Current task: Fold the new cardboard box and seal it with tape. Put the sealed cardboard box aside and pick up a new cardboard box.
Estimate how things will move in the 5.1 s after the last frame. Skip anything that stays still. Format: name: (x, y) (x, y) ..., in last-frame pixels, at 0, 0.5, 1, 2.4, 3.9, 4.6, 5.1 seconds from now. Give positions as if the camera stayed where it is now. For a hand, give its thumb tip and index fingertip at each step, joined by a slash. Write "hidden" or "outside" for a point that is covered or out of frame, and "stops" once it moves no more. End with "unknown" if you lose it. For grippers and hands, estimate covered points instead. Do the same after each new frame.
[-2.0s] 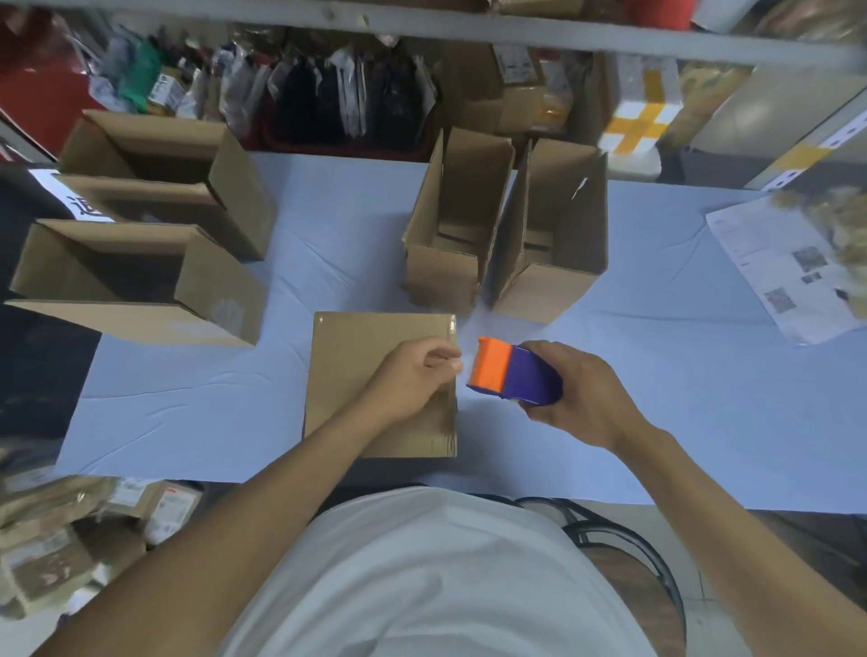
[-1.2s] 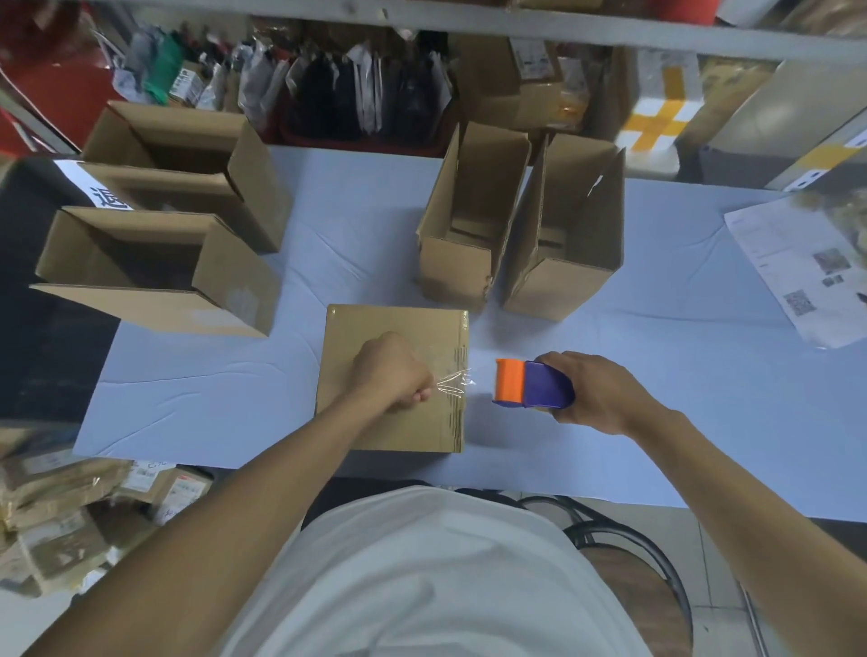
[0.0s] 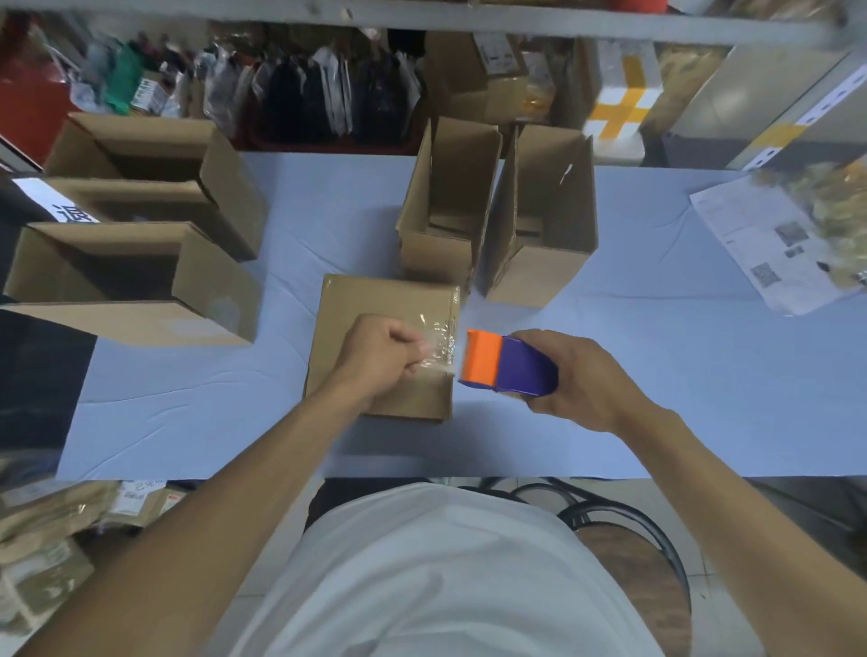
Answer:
brown cardboard box: (385, 347) (381, 346) (381, 344) (347, 383) (368, 370) (144, 461) (40, 421)
orange and purple tape dispenser: (509, 364) (517, 370) (494, 371) (527, 374) stops
left hand: (426, 348)/(423, 351) (416, 354)/(410, 361) (436, 368)/(455, 362) (319, 354)/(326, 351) (316, 357)/(322, 333) (75, 462)/(24, 424) outside
right hand: (525, 400)/(510, 347) (537, 400)/(520, 355) (511, 400)/(501, 364) (339, 357)/(335, 337) (419, 361)/(429, 344) (223, 442)/(223, 361) (114, 457)/(126, 383)

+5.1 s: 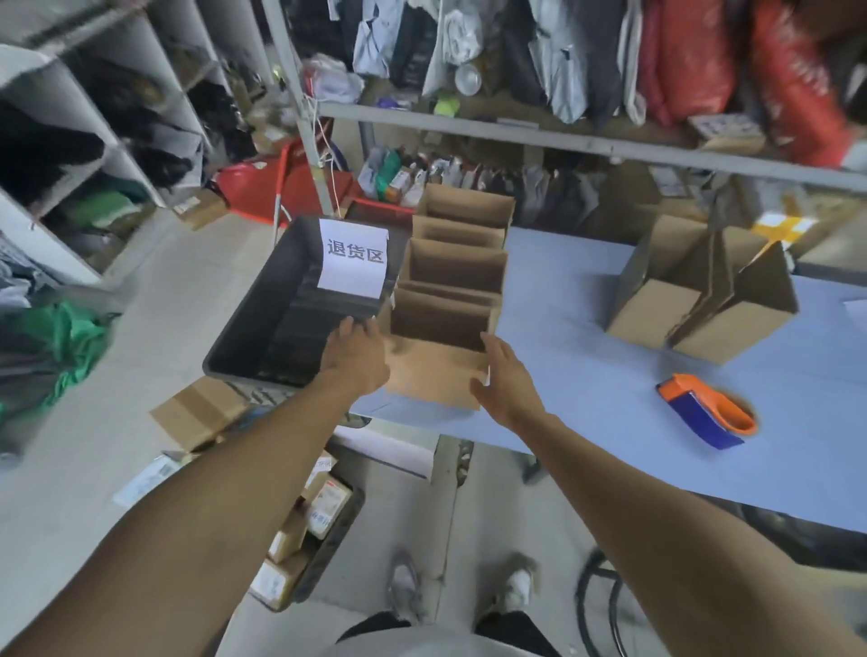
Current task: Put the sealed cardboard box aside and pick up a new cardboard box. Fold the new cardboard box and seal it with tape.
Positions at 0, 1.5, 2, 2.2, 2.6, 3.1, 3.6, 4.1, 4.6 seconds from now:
brown cardboard box: (438, 344) (383, 363) stops
orange and purple tape dispenser: (709, 410) (709, 410) (709, 410) (709, 410) (709, 410) (709, 410) (709, 410) (709, 410) (742, 350)
brown cardboard box: (660, 280) (622, 288) (608, 320) (614, 323) (605, 334) (625, 389) (634, 402) stops
left hand: (388, 365)/(369, 324) (635, 312)/(634, 317) (609, 325)/(609, 279) (610, 314)/(602, 277) (608, 338)/(632, 281) (612, 361)/(587, 319) (627, 360)/(629, 342) (634, 342)/(636, 348) (634, 341)/(639, 348)
right hand: (473, 378)/(485, 333) (641, 334)/(643, 290) (640, 349)/(625, 328) (654, 351)/(642, 330) (645, 356)/(640, 324) (657, 341)/(651, 338) (644, 360)/(646, 347) (721, 370)/(729, 370) (744, 360)/(761, 336)

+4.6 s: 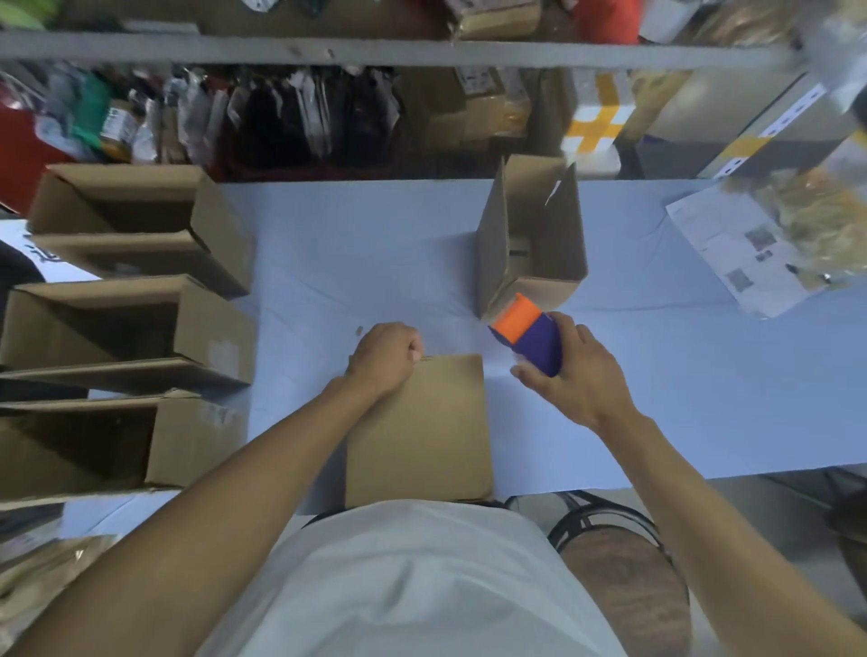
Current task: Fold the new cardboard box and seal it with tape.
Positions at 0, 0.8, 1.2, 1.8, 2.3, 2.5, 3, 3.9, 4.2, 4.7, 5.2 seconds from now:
orange and purple tape dispenser: (531, 336) (507, 351) (499, 371) (494, 378) (521, 399) (504, 399) (515, 388) (529, 413) (519, 412) (513, 430) (517, 416)
brown cardboard box: (420, 431) (377, 403) stops
left hand: (406, 354)/(415, 359) (429, 399)/(414, 325) (440, 349)/(444, 350) (443, 361)/(455, 364) (425, 378)/(407, 392) (431, 368)/(436, 369) (449, 383)/(462, 386) (419, 387)/(421, 391) (410, 400)/(415, 408) (455, 391)/(461, 398) (458, 386)/(456, 402)
right hand: (523, 362)/(544, 321) (510, 385)/(518, 331) (508, 403)/(506, 352) (498, 412)/(495, 359) (535, 426)/(522, 387) (522, 427)/(512, 389) (524, 418)/(524, 384) (539, 439)/(523, 395) (536, 442)/(518, 400) (524, 445)/(516, 423) (527, 449)/(517, 399)

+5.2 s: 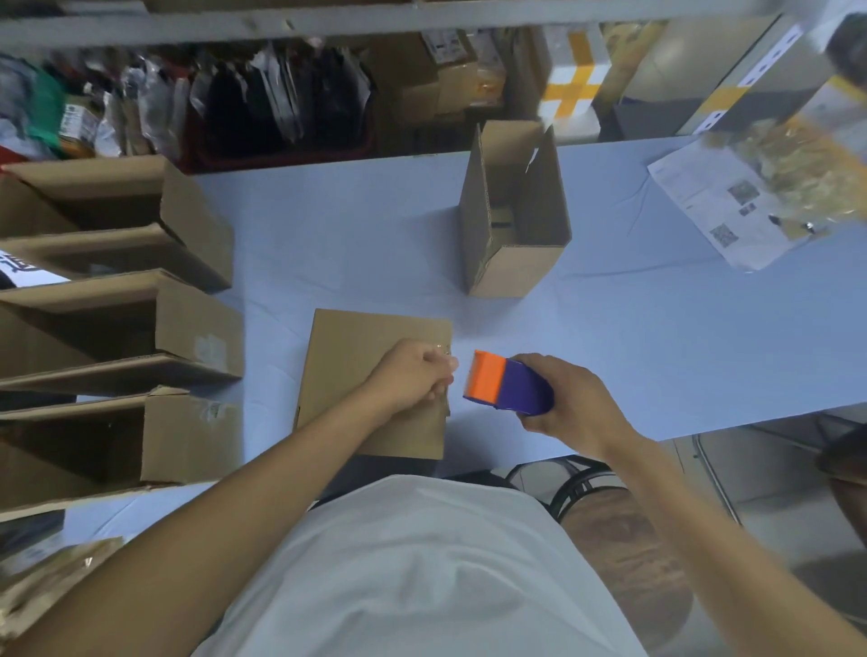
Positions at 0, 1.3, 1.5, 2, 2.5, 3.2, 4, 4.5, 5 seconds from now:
orange and purple tape dispenser: (509, 385) (496, 411) (487, 411) (507, 402) (494, 398) (482, 379) (513, 389) (501, 377) (503, 355)
brown cardboard box: (374, 383) (375, 387) (377, 388) (374, 370) stops
left hand: (449, 361)/(449, 378) (411, 384)/(403, 374) (450, 391)/(430, 392) (431, 374)/(459, 361) (454, 358)/(455, 366) (428, 371)/(429, 367) (404, 370)/(407, 373) (440, 384)/(446, 387) (448, 382)/(458, 370)
right hand: (523, 418)/(510, 370) (520, 437)/(501, 400) (508, 435)/(499, 407) (512, 423)/(516, 393) (504, 422)/(496, 371) (494, 405)/(481, 357) (531, 416)/(511, 375) (497, 400)/(511, 374) (502, 375)/(497, 352)

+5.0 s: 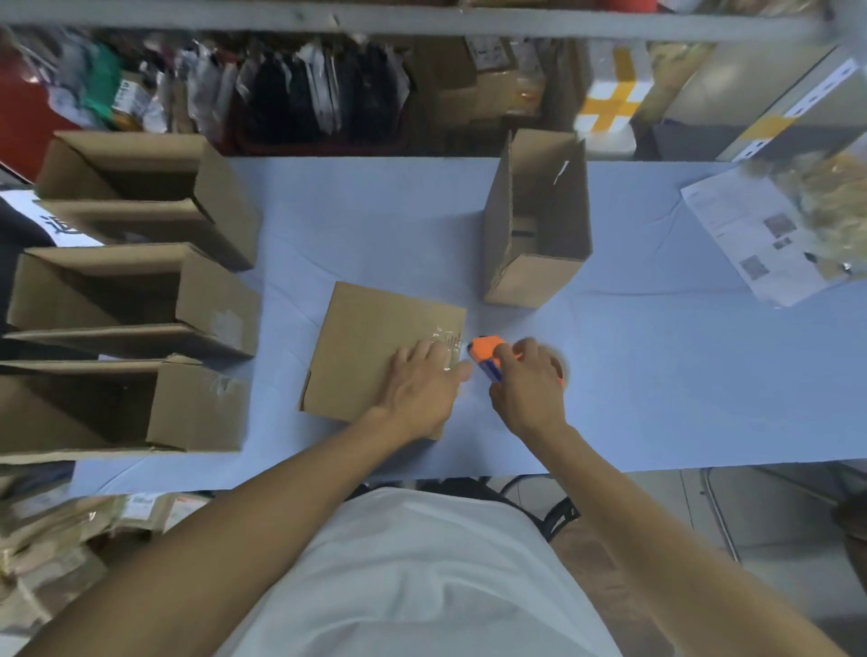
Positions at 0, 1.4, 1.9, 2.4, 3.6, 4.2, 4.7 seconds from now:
orange and purple tape dispenser: (509, 362) (501, 381) stops
brown cardboard box: (385, 359) (397, 337) (370, 323) (362, 344) (341, 362) (348, 329) (360, 298)
left hand: (452, 383)/(463, 373) (383, 312)/(345, 253) (434, 351)/(427, 334) (350, 313)/(355, 288) (321, 308)/(329, 310) (339, 264)/(347, 233) (327, 314)/(308, 273)
right hand: (507, 382)/(504, 359) (452, 371)/(446, 334) (442, 358)/(445, 340) (384, 334)/(391, 297) (360, 313)/(351, 312) (361, 353)/(381, 272) (410, 296)/(408, 301)

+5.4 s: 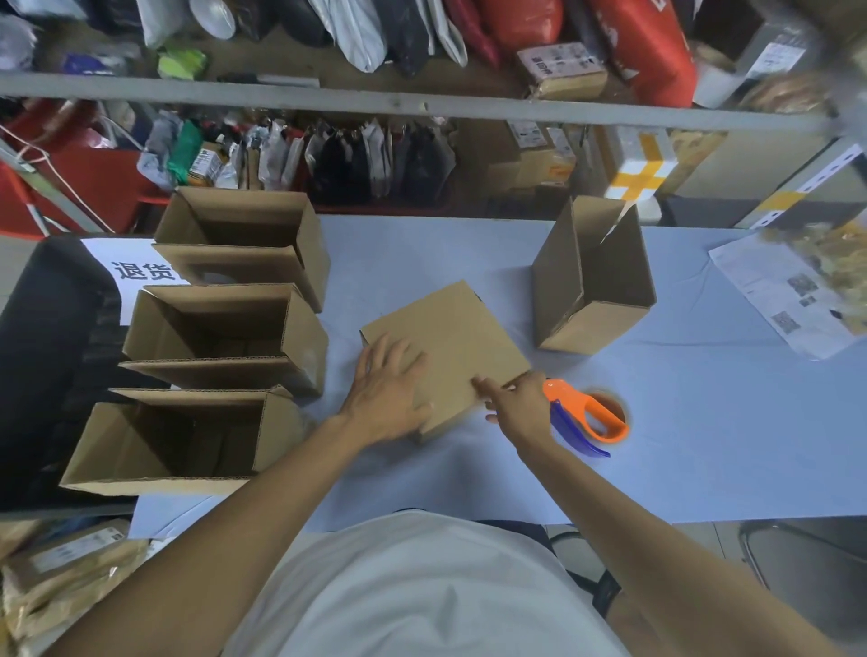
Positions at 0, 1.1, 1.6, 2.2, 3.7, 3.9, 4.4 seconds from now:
orange and purple tape dispenser: (584, 417) (578, 402) (624, 366) (604, 379) (615, 370) (603, 375) (599, 378)
brown cardboard box: (446, 358) (453, 377) (464, 387) stops
left hand: (431, 403)/(423, 350) (469, 407)/(467, 359) (510, 371)/(509, 360) (537, 368)/(549, 367) (508, 365)/(510, 367) (504, 363)/(489, 360) (539, 380)/(529, 373)
right hand: (480, 375)/(502, 388) (556, 378)/(558, 386) (615, 379)/(608, 362) (585, 423)/(580, 368) (616, 410)/(600, 366) (606, 411)/(591, 370) (586, 398)/(583, 376)

